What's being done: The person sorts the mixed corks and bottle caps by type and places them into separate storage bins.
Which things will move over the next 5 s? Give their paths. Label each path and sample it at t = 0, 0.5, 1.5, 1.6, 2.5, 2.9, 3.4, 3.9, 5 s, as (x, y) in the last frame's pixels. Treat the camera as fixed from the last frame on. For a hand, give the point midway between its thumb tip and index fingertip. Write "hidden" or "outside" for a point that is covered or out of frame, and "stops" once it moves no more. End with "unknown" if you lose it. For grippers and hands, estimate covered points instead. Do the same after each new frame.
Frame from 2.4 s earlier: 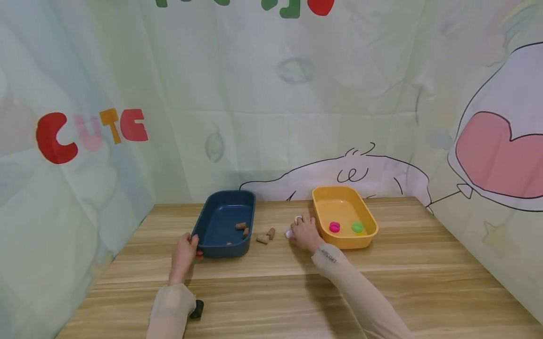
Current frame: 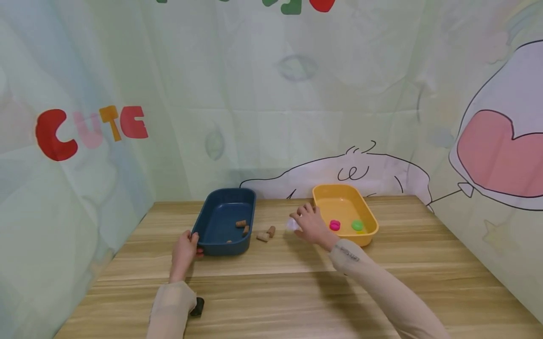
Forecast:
white bottle cap: (293, 224) (295, 220) (306, 209) (308, 208) (321, 202) (329, 202) (336, 200) (342, 201) hidden
right hand: (282, 222) (283, 219) (294, 209) (296, 208) (309, 202) (317, 202) (324, 201) (330, 202) (336, 203)

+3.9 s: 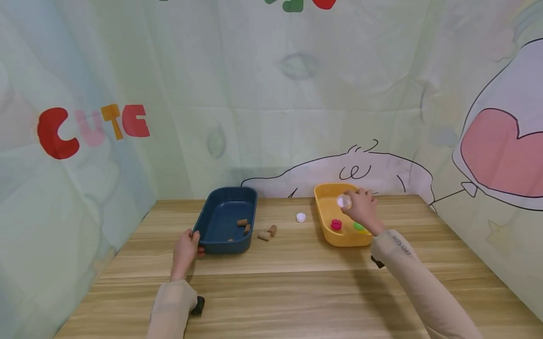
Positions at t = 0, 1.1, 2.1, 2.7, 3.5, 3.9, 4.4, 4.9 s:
white bottle cap: (344, 201) hidden (349, 227) stops
right hand: (332, 201) (337, 202) (334, 205) (328, 208) (313, 215) (306, 218) (297, 223) (287, 227)

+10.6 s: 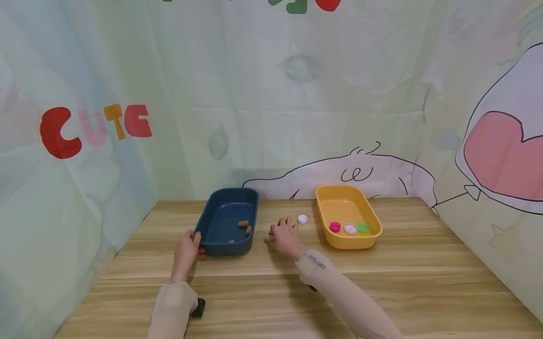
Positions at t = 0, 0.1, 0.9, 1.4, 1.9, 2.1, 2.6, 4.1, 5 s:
right hand: (260, 237) (259, 237) (259, 234) (258, 234) (255, 231) (253, 230) (251, 230) (246, 241) (252, 231)

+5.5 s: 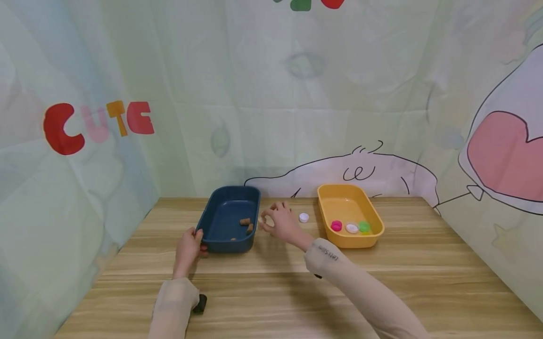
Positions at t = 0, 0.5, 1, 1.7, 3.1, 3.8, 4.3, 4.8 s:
brown cork: (262, 224) (256, 222) (245, 223) (245, 221) (240, 234) stops
right hand: (251, 221) (245, 220) (235, 220) (235, 218) (235, 219) (245, 219) (255, 217) (269, 217)

